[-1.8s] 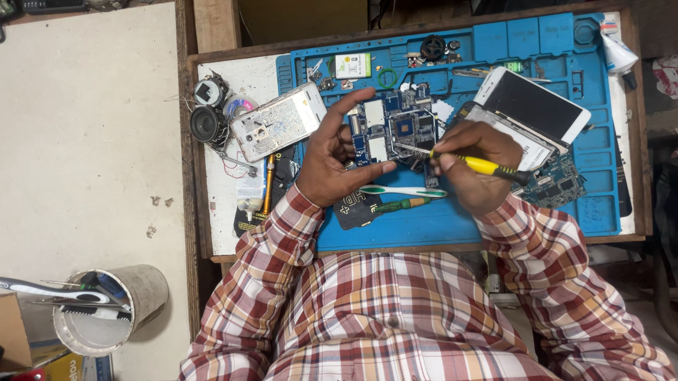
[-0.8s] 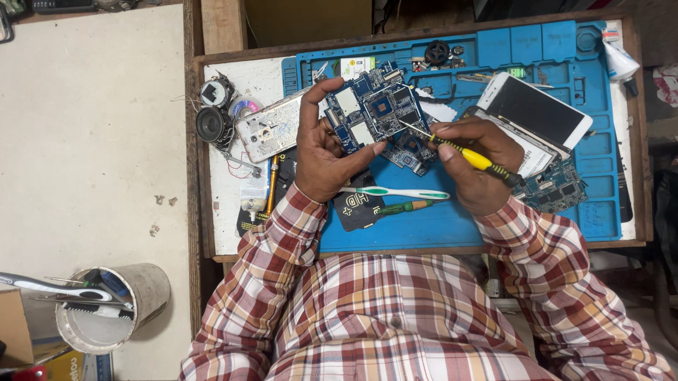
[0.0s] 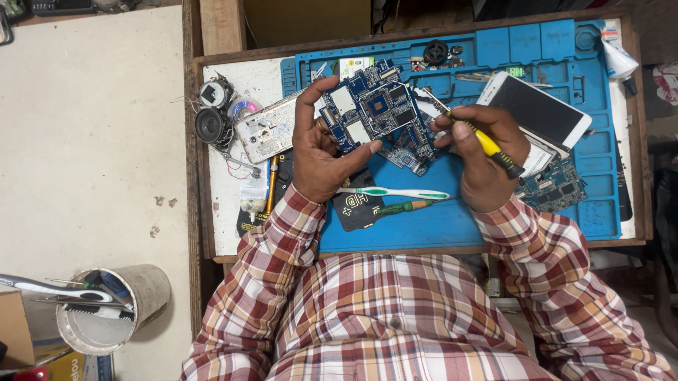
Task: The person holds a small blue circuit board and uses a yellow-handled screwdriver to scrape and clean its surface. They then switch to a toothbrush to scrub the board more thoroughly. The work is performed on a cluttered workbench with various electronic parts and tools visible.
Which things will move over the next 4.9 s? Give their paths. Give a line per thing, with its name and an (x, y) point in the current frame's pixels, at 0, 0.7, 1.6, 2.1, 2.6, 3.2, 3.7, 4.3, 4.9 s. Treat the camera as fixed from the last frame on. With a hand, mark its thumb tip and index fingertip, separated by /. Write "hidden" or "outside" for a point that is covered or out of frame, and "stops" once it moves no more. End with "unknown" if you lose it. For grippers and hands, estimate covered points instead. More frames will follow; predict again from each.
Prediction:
right hand: (460, 125)/(458, 111) (449, 133)/(449, 118) stops

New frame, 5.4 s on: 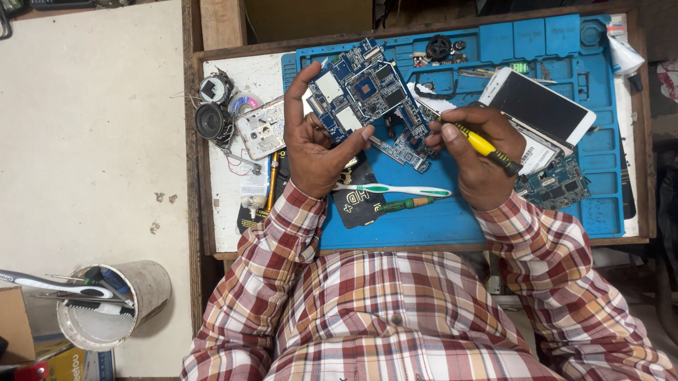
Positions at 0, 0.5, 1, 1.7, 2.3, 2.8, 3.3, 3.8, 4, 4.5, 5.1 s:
blue circuit board with two white shields: (357, 92) (357, 92) (357, 92) (367, 98) (366, 98) (367, 99) (374, 104) (380, 111) (385, 116) (385, 115) (391, 122)
yellow and black screwdriver: (480, 143) (479, 144) (481, 141) (476, 144) (478, 143) (478, 143) (479, 143) (478, 144) (482, 141) (470, 162) (464, 162)
left hand: (368, 130)/(315, 64) (367, 130)/(314, 64) (368, 130)/(315, 64) (373, 137)/(328, 67) (373, 136)/(328, 68) (374, 137)/(329, 68) (378, 142)/(338, 71) (384, 150)/(349, 75) (386, 156)/(357, 80) (386, 153)/(358, 81) (390, 161)/(367, 89)
right hand: (450, 130)/(448, 115) (449, 129)/(448, 116) (451, 127)/(451, 111) (441, 134)/(445, 117) (442, 133)/(447, 117) (441, 133)/(447, 116) (442, 132)/(448, 116) (441, 132)/(448, 117) (453, 128)/(454, 111) (438, 142)/(444, 123) (429, 146)/(432, 130)

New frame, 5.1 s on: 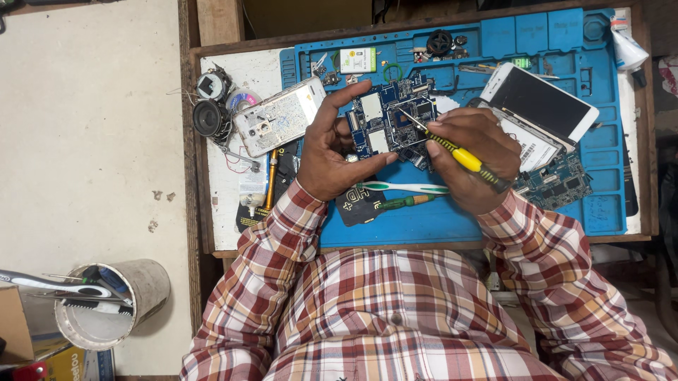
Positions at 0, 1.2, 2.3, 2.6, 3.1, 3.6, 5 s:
blue circuit board with two white shields: (393, 117) (395, 123) (398, 125) (398, 125) (399, 127) (399, 126) (370, 95)
yellow and black screwdriver: (466, 159) (476, 153) (472, 158) (472, 156) (474, 154) (475, 154) (471, 144)
left hand: (391, 158)/(369, 84) (393, 163)/(371, 90) (395, 164)/(375, 92) (395, 164)/(375, 93) (396, 166)/(378, 94) (396, 164)/(377, 92) (379, 137)/(327, 64)
right hand: (431, 142)/(434, 126) (442, 134)/(447, 120) (437, 140)/(440, 126) (438, 138)/(441, 125) (440, 136)/(441, 121) (440, 136)/(443, 123) (429, 144)/(438, 112)

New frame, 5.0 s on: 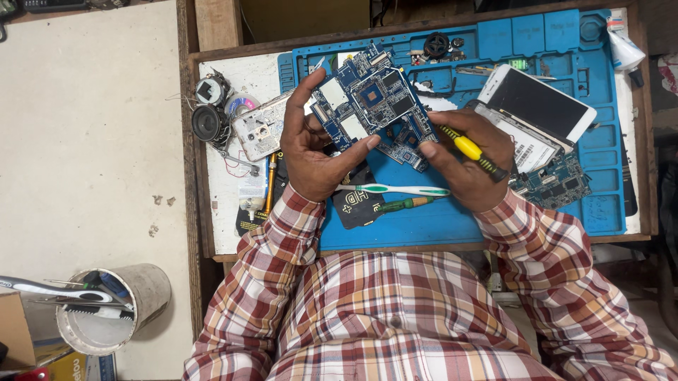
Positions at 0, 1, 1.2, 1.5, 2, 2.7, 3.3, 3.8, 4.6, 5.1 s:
blue circuit board with two white shields: (364, 99) (364, 103) (364, 103) (364, 103) (365, 103) (364, 104) (383, 109) (378, 130) (375, 137) (387, 124)
yellow and black screwdriver: (466, 146) (465, 151) (465, 151) (463, 152) (459, 154) (459, 155) (479, 130) (475, 143) (474, 148) (487, 138)
left hand: (374, 140)/(321, 69) (376, 143)/(324, 81) (376, 143)/(324, 81) (376, 143)/(324, 81) (376, 142)/(324, 80) (376, 144)/(324, 81) (357, 136)/(311, 84) (92, 135)/outside (118, 114)/outside (222, 200)/(46, 153)
right hand: (425, 147)/(433, 115) (421, 149)/(434, 116) (421, 148)/(435, 115) (421, 149)/(435, 114) (421, 149)/(434, 114) (422, 149)/(435, 114) (443, 125)/(446, 95) (436, 140)/(439, 106) (439, 144)/(443, 110) (448, 131)/(453, 100)

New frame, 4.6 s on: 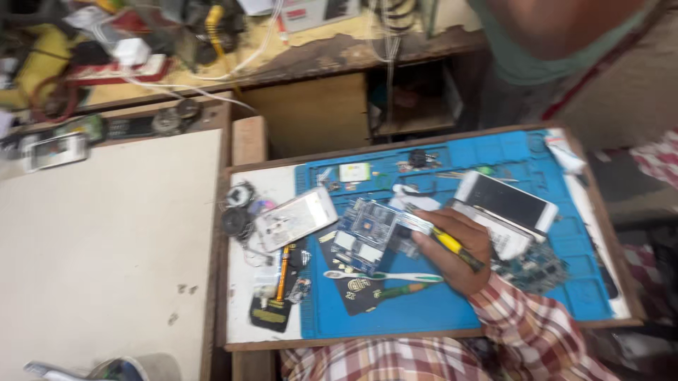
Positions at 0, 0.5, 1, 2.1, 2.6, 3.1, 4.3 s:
blue circuit board with two white shields: (368, 233) (377, 222) (371, 220) (364, 209) (367, 211) (380, 216) (382, 219)
yellow and black screwdriver: (448, 241) (459, 232) (449, 237) (423, 246) (425, 247) (438, 238) (442, 233)
left hand: (189, 226)/(102, 189) (254, 284)/(169, 255) (351, 224)/(346, 198) (357, 233)/(340, 193) (359, 235)/(344, 195) (351, 231)/(358, 203) (358, 245)/(359, 222)
right hand: (420, 238)/(420, 211) (427, 227)/(427, 203) (418, 229)/(423, 203) (400, 242)/(395, 224) (399, 240)/(397, 229) (407, 232)/(403, 231) (410, 229)/(405, 230)

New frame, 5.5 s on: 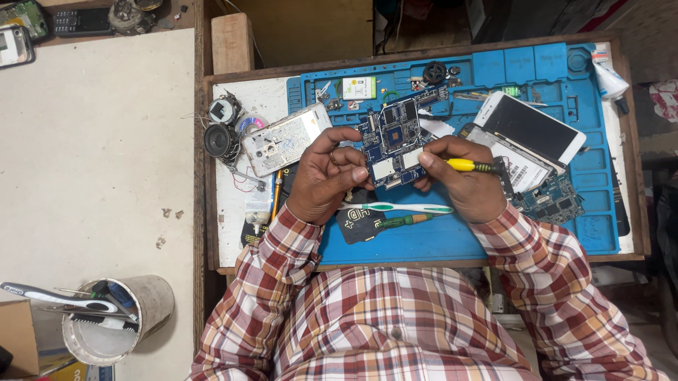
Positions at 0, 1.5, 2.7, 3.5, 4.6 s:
blue circuit board with two white shields: (393, 143) (386, 143) (386, 190) (393, 188) (385, 167)
yellow and black screwdriver: (461, 164) (451, 172) (434, 188) (434, 187) (462, 165)
left hand: (361, 171)/(359, 136) (347, 161)/(345, 133) (369, 205)/(350, 174) (371, 208)/(364, 195) (353, 184)/(345, 176)
right hand: (423, 158)/(417, 159) (415, 171)/(412, 170) (402, 190)/(396, 182) (407, 191)/(398, 181) (438, 154)/(428, 140)

